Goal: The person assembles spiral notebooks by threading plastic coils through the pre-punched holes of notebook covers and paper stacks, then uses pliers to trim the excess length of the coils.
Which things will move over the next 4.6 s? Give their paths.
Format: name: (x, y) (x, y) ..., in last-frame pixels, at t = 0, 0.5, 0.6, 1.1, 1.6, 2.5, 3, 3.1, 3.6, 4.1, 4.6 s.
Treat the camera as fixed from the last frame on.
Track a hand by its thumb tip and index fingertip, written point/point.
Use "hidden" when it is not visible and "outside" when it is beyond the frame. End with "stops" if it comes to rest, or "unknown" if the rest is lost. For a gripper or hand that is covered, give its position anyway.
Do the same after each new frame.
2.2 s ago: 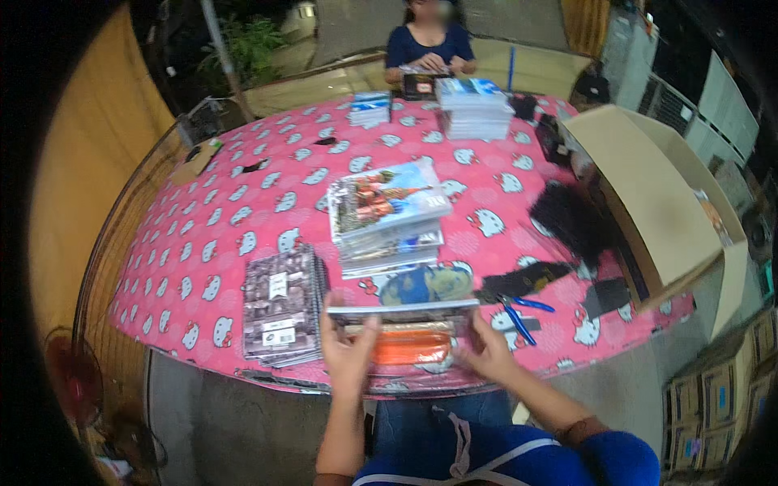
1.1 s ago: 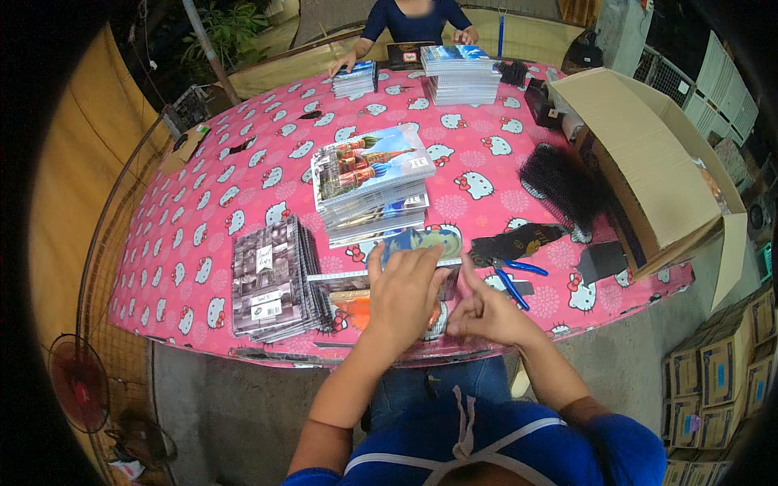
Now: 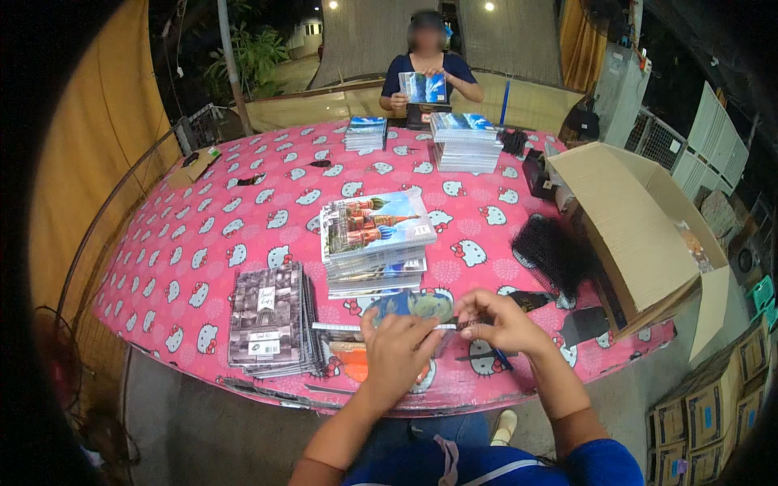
cathedral-cover notebook: (355, 333) (355, 336) (355, 337) (350, 340) (399, 340) (401, 343) (409, 339) (414, 340) (415, 336) (353, 326) (364, 330)
blue slipper: (411, 306) (411, 306) (411, 306) (411, 306) (402, 305) (411, 308) (381, 297) (414, 289) (403, 311) (414, 318) (414, 318)
blue-handled pliers: (502, 357) (502, 357) (502, 357) (502, 357) (502, 357) (502, 357) (502, 357) (502, 357) (502, 357) (492, 342) (441, 384)
black spiral coil: (459, 323) (455, 327) (452, 329) (439, 333) (447, 340) (447, 340) (447, 340) (447, 340) (409, 327) (404, 332) (412, 331)
left hand: (439, 336)/(433, 325) (430, 341)/(422, 330) (430, 341)/(423, 329) (427, 345)/(422, 329) (426, 352)/(408, 328) (392, 344)/(373, 327) (356, 333)/(343, 317) (347, 334)/(337, 316) (356, 333)/(350, 313) (386, 393)/(381, 380) (409, 370)/(398, 360)
right hand: (465, 335)/(457, 326) (449, 339)/(451, 322) (448, 336)/(452, 322) (447, 336)/(447, 325) (433, 320)/(436, 301) (431, 319)/(423, 290) (414, 309)/(404, 280) (418, 306)/(406, 279) (449, 319)/(447, 293) (494, 357)/(508, 327) (441, 399)/(441, 365)

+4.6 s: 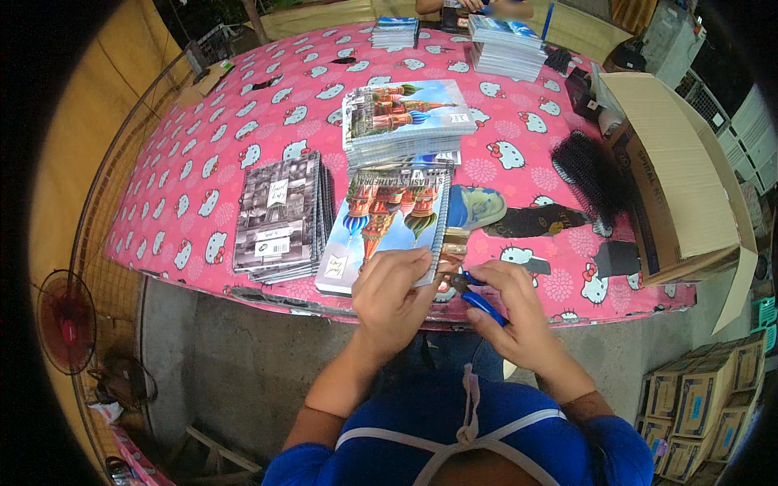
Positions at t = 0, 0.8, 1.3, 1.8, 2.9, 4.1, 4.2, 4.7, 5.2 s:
cathedral-cover notebook: (387, 225) (268, 220) stops
cathedral-cover notebook: (406, 111) (406, 111) (410, 111) (376, 108) (392, 234) (387, 234) (384, 232) (377, 236) (387, 235)
blue slipper: (472, 208) (472, 208) (472, 208) (472, 208) (472, 208) (472, 208) (472, 208) (472, 208) (452, 199)
blue-handled pliers: (474, 293) (536, 256) stops
black spiral coil: (441, 228) (311, 211) stops
black spiral coil: hidden hidden hidden hidden (566, 174) (515, 219) (499, 228) (479, 231) (460, 235)
left hand: (436, 273)/(425, 260) (228, 249)/(218, 255) (247, 254)/(230, 245) (342, 176)/(323, 167) (462, 235)/(455, 217) (457, 239)/(447, 222) (457, 241)/(444, 224) (459, 244)/(450, 232) (457, 244)/(439, 219)
right hand: (470, 312)/(475, 270) (498, 205)/(502, 184) (378, 145)/(370, 138) (400, 108)/(400, 89) (565, 181)/(569, 177) (497, 231)/(495, 219) (493, 239)/(492, 223) (479, 244)/(484, 226) (486, 221)/(485, 196)

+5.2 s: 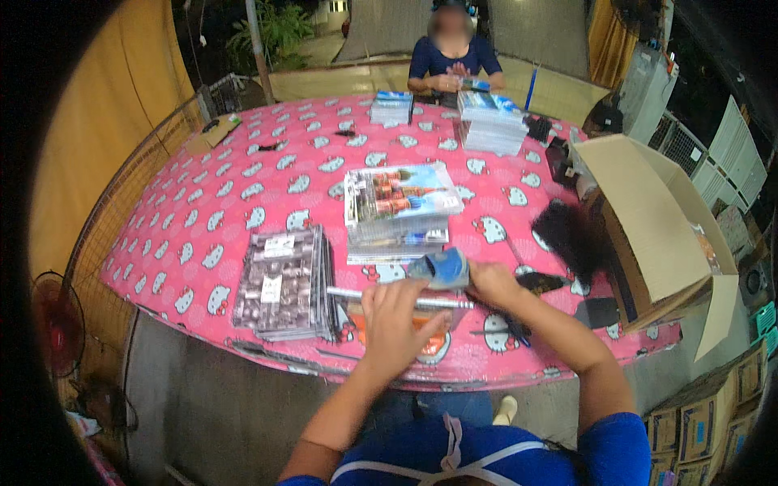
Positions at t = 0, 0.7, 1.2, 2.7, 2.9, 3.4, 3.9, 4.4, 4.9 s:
cathedral-cover notebook: (383, 304) (398, 305) (417, 304) (356, 282) (379, 294) (381, 296) (241, 249) (277, 273) (271, 270)
cathedral-cover notebook: (401, 193) (401, 193) (401, 193) (401, 193) (401, 193) (401, 193) (401, 193) (405, 189) (411, 242)
blue slipper: (440, 271) (484, 273) (417, 265) (426, 277) stops
blue-handled pliers: (532, 308) (532, 308) (532, 308) (510, 317) (493, 332) (452, 367) (511, 314) (513, 318) (514, 321)
black spiral coil: (468, 305) (468, 305) (468, 305) (412, 284) (425, 297) (429, 298) (245, 234) (308, 267) (308, 267)
left hand: (445, 311)/(428, 290) (415, 307)/(396, 288) (395, 300)/(369, 284) (402, 343)/(401, 335) (416, 332)/(405, 328) (412, 332)/(409, 326) (141, 225)/(119, 218) (309, 266)/(292, 234) (360, 256)/(351, 239)
right hand: (470, 290)/(470, 267) (464, 292)/(451, 265) (439, 286)/(423, 253) (507, 332)/(514, 307) (495, 339)/(497, 317) (446, 362)/(438, 341) (507, 316)/(515, 299) (387, 225)/(383, 202) (474, 270)/(477, 243)

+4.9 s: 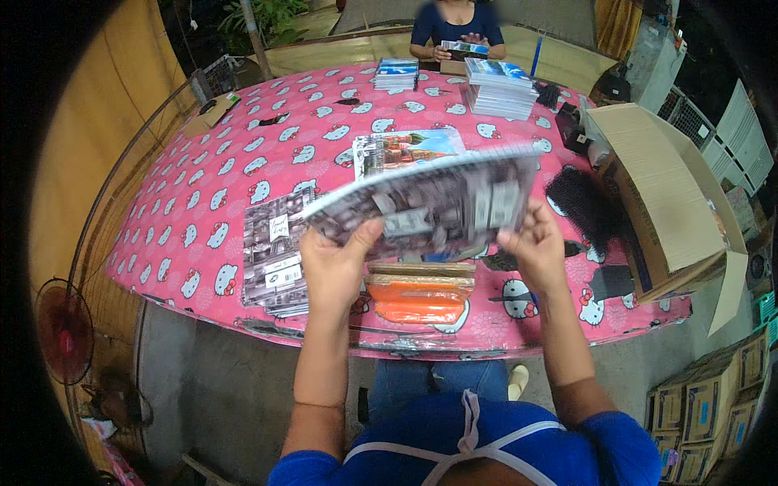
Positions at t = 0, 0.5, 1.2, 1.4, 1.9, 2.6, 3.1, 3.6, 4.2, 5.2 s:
cathedral-cover notebook: (432, 204) (427, 272) (419, 269) (427, 270) (403, 266) (399, 266) (398, 262) (393, 267) (396, 268) (432, 273)
blue slipper: (440, 255) (440, 255) (440, 255) (440, 255) (440, 255) (440, 255) (440, 255) (440, 255) (440, 255) (515, 209)
black spiral coil: hidden hidden (520, 206) (529, 203) (508, 255) (491, 268) (496, 262) (494, 269) (493, 270) (449, 258)
left hand: (379, 220)/(369, 202) (404, 282)/(351, 252) (356, 251)/(341, 237) (360, 248)/(357, 234) (487, 283)/(480, 240) (476, 277)/(471, 271) (474, 270)/(465, 255) (471, 277)/(463, 261) (469, 278)/(464, 262) (461, 283)/(443, 271)
right hand: (497, 233)/(499, 205) (458, 312)/(477, 267) (514, 214)/(523, 206) (525, 215)/(527, 205) (512, 261)/(508, 248) (493, 275)/(485, 261) (498, 271)/(497, 258) (491, 279)/(496, 261) (489, 280)/(497, 260) (486, 247)/(484, 221)

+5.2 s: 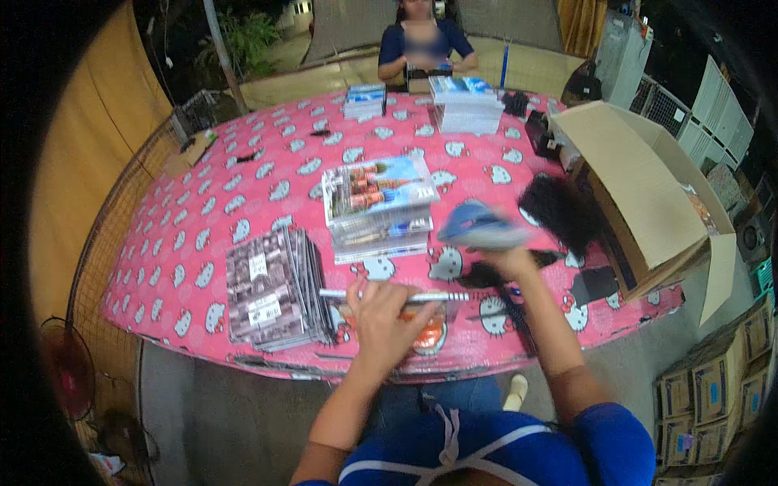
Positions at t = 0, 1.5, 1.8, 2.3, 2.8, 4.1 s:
cathedral-cover notebook: (401, 301) (407, 292) (418, 292) (344, 282) (368, 291) (267, 286)
blue slipper: (481, 228) (384, 253) (406, 259) (430, 268) stops
blue-handled pliers: (513, 295) (513, 295) (513, 295) (510, 302) (438, 347) (522, 289)
black spiral coil: (462, 296) (462, 296) (462, 296) (405, 270) (416, 285) (300, 276)
left hand: (433, 307)/(414, 297) (350, 296)/(329, 272) (351, 291)/(340, 276) (388, 344)/(379, 338) (404, 332)/(400, 323) (249, 331)/(219, 325)
right hand: (458, 268)/(454, 243) (405, 273)/(384, 231) (441, 270)/(433, 243) (511, 310)/(522, 284) (442, 355)/(441, 324) (465, 275)/(454, 230)

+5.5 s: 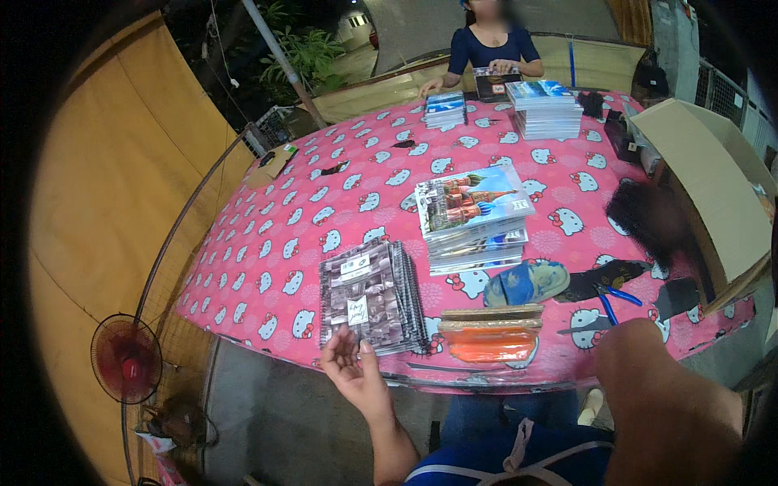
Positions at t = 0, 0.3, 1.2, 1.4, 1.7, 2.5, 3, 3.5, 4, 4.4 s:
cathedral-cover notebook: (472, 200) (473, 200) (537, 276) (549, 286) (505, 308) (497, 319) (499, 312) (493, 309) (484, 309) (484, 314)
black spiral coil: hidden hidden hidden hidden hidden hidden hidden (629, 204) (590, 255) (562, 298)
left hand: (364, 346)/(335, 335) (390, 345)/(356, 333) (467, 299)/(459, 279) (483, 306)/(480, 286) (470, 309)/(428, 282) (477, 325)/(422, 298) (531, 321)/(509, 282) (551, 317)/(543, 287) (553, 314)/(544, 299) (554, 318)/(545, 303)
right hand: outside/(479, 479) (457, 243)/(453, 212) (573, 302)/(577, 275) (559, 314)/(563, 296) (541, 340)/(554, 312) (621, 231)/(629, 217) (628, 219)/(628, 212) (631, 213)/(628, 207) (590, 256)/(591, 249) (567, 303)/(562, 288)

